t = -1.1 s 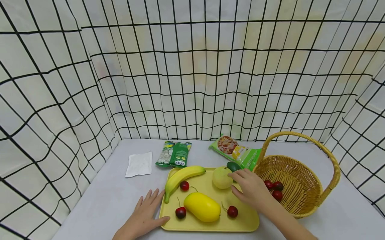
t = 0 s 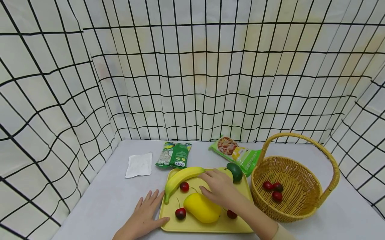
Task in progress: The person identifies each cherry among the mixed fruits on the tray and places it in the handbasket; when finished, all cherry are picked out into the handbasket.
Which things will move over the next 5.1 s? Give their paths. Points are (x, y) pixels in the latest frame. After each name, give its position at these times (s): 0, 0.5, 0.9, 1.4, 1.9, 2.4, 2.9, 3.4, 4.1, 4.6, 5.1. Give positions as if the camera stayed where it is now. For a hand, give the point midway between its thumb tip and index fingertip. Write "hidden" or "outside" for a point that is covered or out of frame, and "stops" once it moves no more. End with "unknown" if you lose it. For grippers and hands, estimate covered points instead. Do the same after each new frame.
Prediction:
dark red cherry: (185, 187) (185, 187) (185, 187) (184, 186) (183, 186) (183, 187) (183, 187) (183, 185) (187, 179) (196, 174) (213, 167)
right hand: (192, 182) (182, 181) (176, 183) (174, 185) (175, 186) (177, 188) (176, 189) (174, 185) (177, 180) (186, 174) (203, 167)

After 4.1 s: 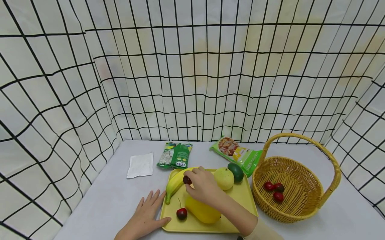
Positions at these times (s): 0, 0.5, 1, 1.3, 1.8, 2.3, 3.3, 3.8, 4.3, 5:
dark red cherry: (188, 179) (197, 174) (214, 168) (227, 166) (245, 168) (263, 174) (283, 179) (287, 181) stops
right hand: (179, 180) (187, 174) (204, 167) (216, 166) (235, 168) (252, 173) (272, 177) (276, 180) (275, 184) (274, 180)

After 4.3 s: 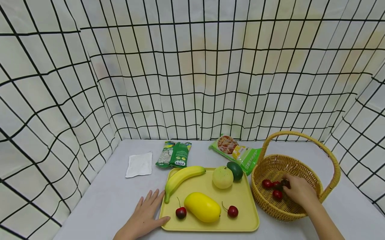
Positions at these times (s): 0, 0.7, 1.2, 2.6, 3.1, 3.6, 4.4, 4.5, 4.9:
dark red cherry: (233, 211) (233, 211) (233, 211) (233, 211) (233, 211) (232, 207) (232, 207) (232, 207) (233, 202)
right hand: (274, 182) (274, 178) (273, 173) (242, 181) (225, 200) (223, 206) (222, 208) (222, 207) (223, 203)

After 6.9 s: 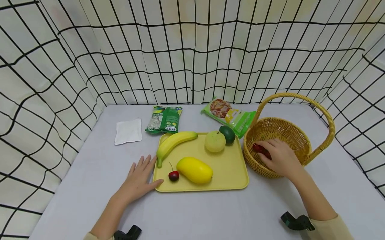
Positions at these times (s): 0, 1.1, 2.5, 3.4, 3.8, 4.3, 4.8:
right hand: (250, 150) (250, 153) (233, 150) (208, 161) (196, 166) (178, 174) (166, 180)

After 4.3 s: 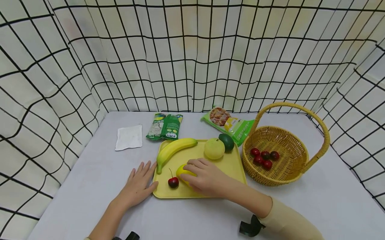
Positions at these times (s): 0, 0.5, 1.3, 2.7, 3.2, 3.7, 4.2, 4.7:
dark red cherry: (173, 182) (173, 182) (172, 181) (173, 182) (175, 176) (186, 165) (208, 155) (232, 150)
right hand: (178, 179) (166, 184) (163, 183) (164, 185) (166, 179) (176, 168) (199, 156) (222, 150)

